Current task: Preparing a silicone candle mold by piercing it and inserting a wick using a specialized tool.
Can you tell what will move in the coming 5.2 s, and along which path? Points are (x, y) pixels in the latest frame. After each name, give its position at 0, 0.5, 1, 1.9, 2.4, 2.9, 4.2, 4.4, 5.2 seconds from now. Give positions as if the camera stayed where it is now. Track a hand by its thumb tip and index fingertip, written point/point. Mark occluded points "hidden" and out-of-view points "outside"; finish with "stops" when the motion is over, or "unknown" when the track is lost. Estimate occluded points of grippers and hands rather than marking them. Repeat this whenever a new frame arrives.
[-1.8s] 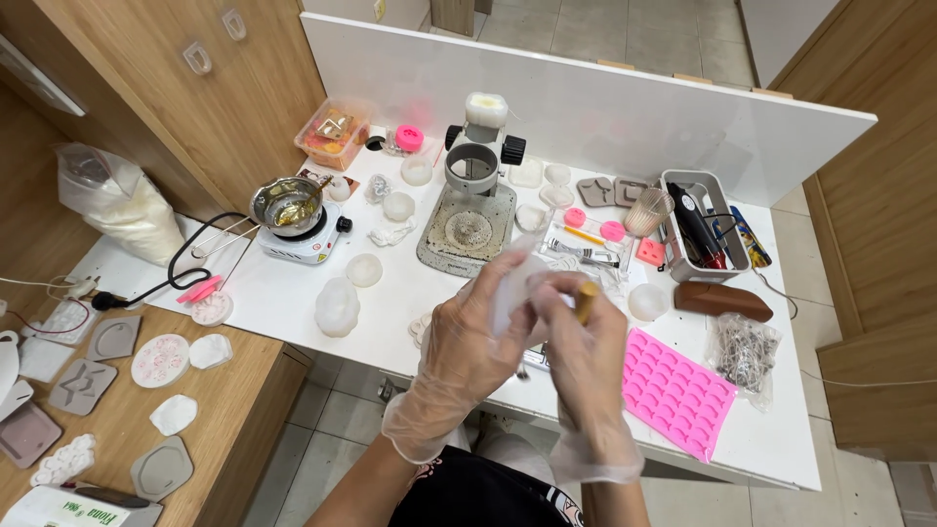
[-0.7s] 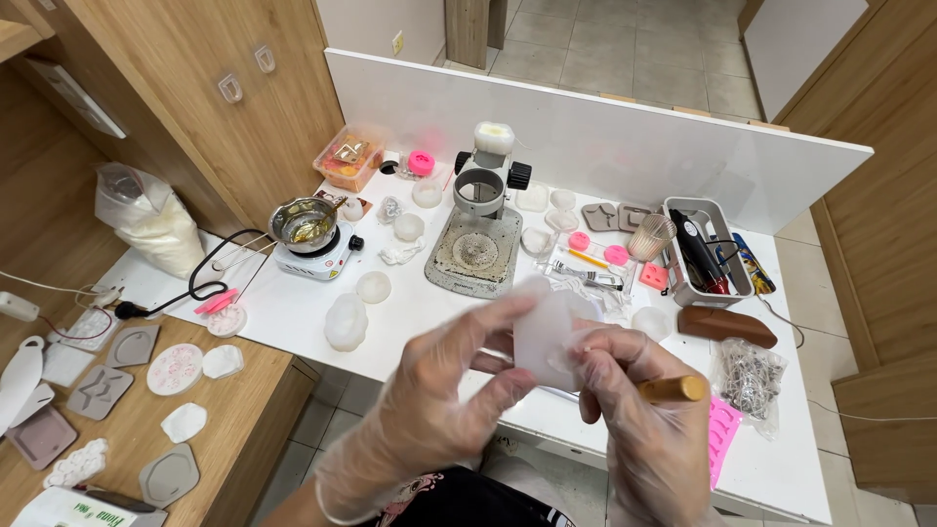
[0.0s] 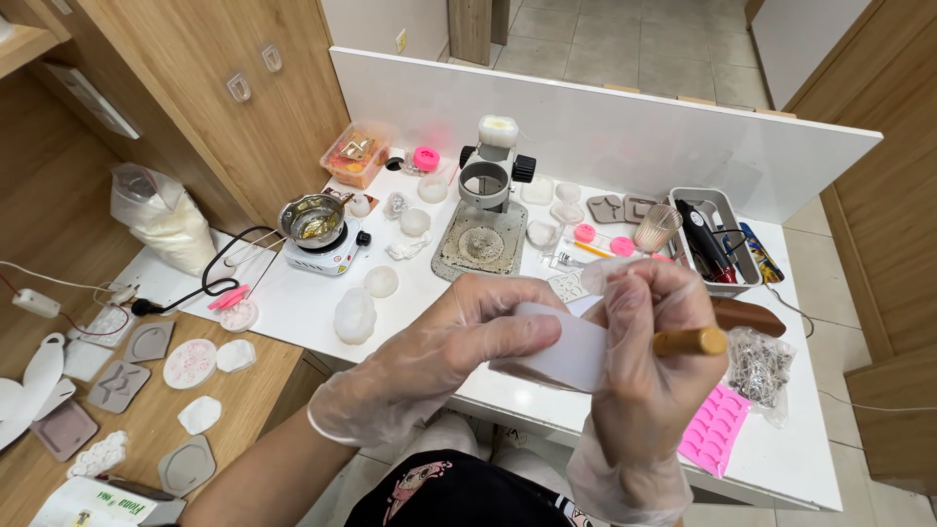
translucent silicone mold: (556, 348) (575, 360) (579, 357) (595, 355) (594, 361) (592, 350) (558, 304) (565, 337) (562, 284)
wooden-handled needle tool: (679, 343) (711, 337) (715, 327) (741, 358) (760, 374) (746, 342) (793, 337) (767, 298) (646, 320)
left hand: (550, 336)/(562, 357) (543, 339)/(561, 357) (548, 333)/(571, 347) (574, 348)/(578, 362) (566, 365)/(589, 362) (565, 342)/(593, 342) (525, 302)/(534, 306) (514, 325)/(535, 334) (542, 243)/(549, 238)
right hand: (621, 281)/(620, 278) (653, 272)/(647, 271) (662, 265)/(650, 268) (700, 278)/(683, 287) (721, 289)/(716, 294) (697, 273)/(689, 279) (712, 296)/(715, 280) (667, 302)/(668, 294) (580, 298)/(588, 282)

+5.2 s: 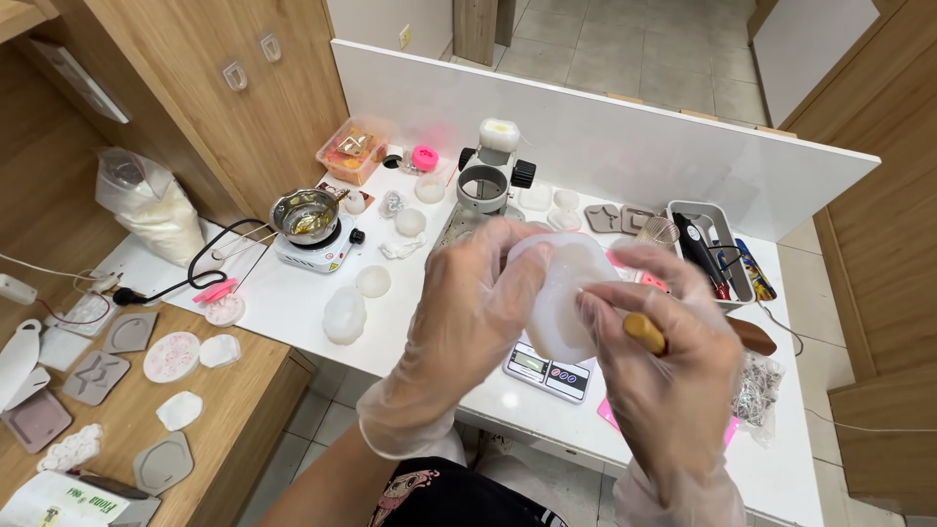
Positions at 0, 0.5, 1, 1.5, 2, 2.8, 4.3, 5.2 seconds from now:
translucent silicone mold: (564, 296) (554, 331) (569, 349) (574, 354) (570, 362) (565, 377) (558, 381) (551, 387)
wooden-handled needle tool: (646, 335) (649, 342) (660, 337) (654, 341) (632, 339) (781, 375) (702, 332) (705, 345)
white candle wick with metal tab: (581, 293) (583, 300) (585, 311) (579, 313) (581, 342) (584, 390) (588, 403) (578, 410)
left hand: (546, 254)/(552, 247) (549, 256)/(551, 286) (564, 274)/(568, 299) (568, 279)/(570, 313) (569, 328)/(574, 314) (549, 334)/(569, 259) (537, 335)/(560, 291) (535, 339)/(556, 299)
right hand: (580, 309)/(589, 294) (589, 324)/(590, 308) (602, 332)/(601, 330) (597, 328)/(595, 332) (586, 327)/(597, 322) (766, 349)/(689, 339) (635, 324)/(639, 326) (627, 330)/(632, 340)

